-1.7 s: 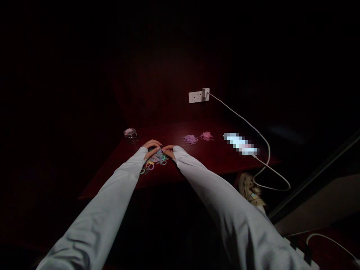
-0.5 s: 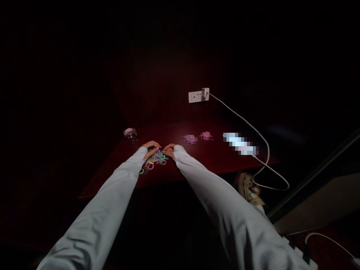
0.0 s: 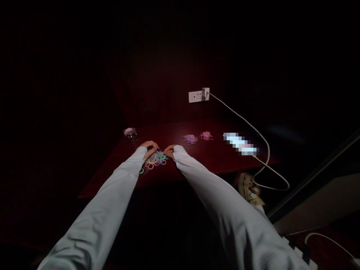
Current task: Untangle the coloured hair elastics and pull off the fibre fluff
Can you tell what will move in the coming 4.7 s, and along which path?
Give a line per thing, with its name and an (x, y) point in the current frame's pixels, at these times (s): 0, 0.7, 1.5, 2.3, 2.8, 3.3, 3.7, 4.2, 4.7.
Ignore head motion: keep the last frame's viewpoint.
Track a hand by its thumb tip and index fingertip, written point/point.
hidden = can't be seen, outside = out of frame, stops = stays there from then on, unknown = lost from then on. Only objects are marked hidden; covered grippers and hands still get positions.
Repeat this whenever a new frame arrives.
small blue-grey hair elastic: hidden (165, 151) (167, 149) (168, 152) (168, 151) (168, 150) (168, 147) (171, 148) (174, 145)
right hand: (165, 153)/(163, 153) (165, 152)/(164, 153) (167, 149)/(167, 150) (168, 153)/(170, 153) (168, 151)/(170, 152) (169, 150)/(171, 151) (169, 147)/(171, 149) (170, 147)/(175, 149) (173, 143)/(176, 146)

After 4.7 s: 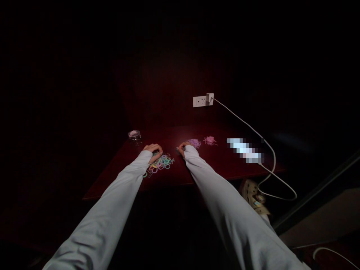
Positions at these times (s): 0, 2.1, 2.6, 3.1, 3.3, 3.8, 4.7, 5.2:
small blue-grey hair elastic: (177, 149) hidden (178, 141) hidden hidden hidden hidden hidden

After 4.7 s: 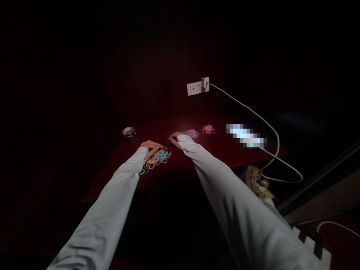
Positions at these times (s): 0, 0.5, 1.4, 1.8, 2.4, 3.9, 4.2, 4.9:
small blue-grey hair elastic: hidden (166, 146) (165, 144) (166, 142) (169, 137) hidden hidden hidden
left hand: (159, 146)/(162, 149) (159, 147)/(163, 149) (159, 146)/(163, 146) (159, 146)/(164, 143) (162, 153)/(166, 148) stops
right hand: (170, 139)/(169, 139) (170, 139)/(169, 139) (166, 144)/(167, 142) (167, 141)/(168, 141) (170, 135)/(172, 137) (158, 147)/(159, 147) (160, 151)/(162, 148) (161, 150)/(161, 149)

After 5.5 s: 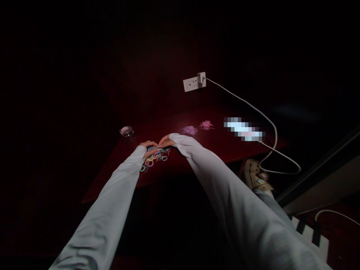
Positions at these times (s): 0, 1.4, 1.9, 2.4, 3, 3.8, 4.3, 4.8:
small blue-grey hair elastic: (159, 146) (162, 135) (167, 136) (168, 137) (168, 137) hidden hidden hidden
left hand: (160, 148)/(158, 148) (158, 145)/(158, 147) (158, 144)/(162, 143) (157, 144)/(159, 147) (157, 144)/(159, 147) (150, 144)/(150, 146) (159, 152)/(161, 145) (159, 151)/(161, 149)
right hand: (159, 147)/(159, 146) (162, 134)/(161, 133) (171, 134)/(167, 134) (170, 130)/(169, 134) (169, 129)/(169, 135) (168, 129)/(167, 134) unknown

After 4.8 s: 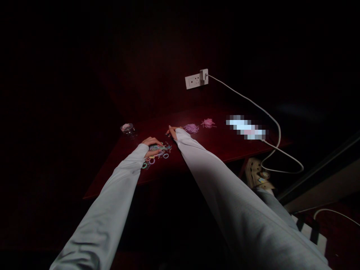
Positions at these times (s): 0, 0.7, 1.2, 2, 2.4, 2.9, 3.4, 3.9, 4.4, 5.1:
small blue-grey hair elastic: hidden (161, 144) (161, 140) (169, 131) (168, 134) hidden hidden hidden hidden hidden
left hand: (161, 148)/(162, 147) (161, 144)/(160, 146) (159, 142)/(159, 144) (160, 145)/(159, 147) (162, 145)/(165, 141) (165, 147)/(167, 146) (165, 146)/(165, 148) (164, 144)/(163, 143) (168, 148)/(167, 146) (166, 145)/(165, 146)

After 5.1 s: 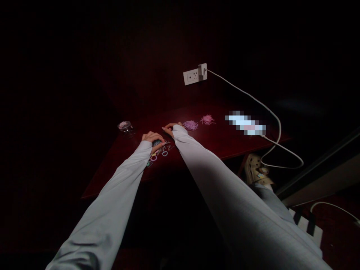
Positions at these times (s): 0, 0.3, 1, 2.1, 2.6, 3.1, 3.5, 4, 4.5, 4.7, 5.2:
small blue-grey hair elastic: (165, 142) (161, 137) (160, 133) (167, 131) hidden hidden hidden hidden hidden hidden hidden
small blue-grey hair elastic: hidden hidden hidden hidden hidden (165, 141) (160, 134) (160, 134) (169, 128) (168, 131) hidden
left hand: (165, 142)/(164, 143) (161, 138)/(160, 138) (157, 136)/(157, 137) (166, 144)/(166, 143) (167, 146)/(167, 145) (163, 141)/(163, 142) (157, 134)/(157, 135) (158, 135)/(157, 136) (165, 143)/(164, 142) (169, 148)/(170, 142) (171, 149)/(178, 143)
right hand: (163, 128)/(164, 130) (157, 128)/(161, 137) (157, 128)/(161, 136) (166, 125)/(168, 129) (166, 125)/(168, 130) (167, 122)/(166, 128) (158, 128)/(162, 135) (157, 133)/(162, 135) (169, 125)/(171, 129) (169, 124)/(170, 128) (172, 115)/(168, 124)

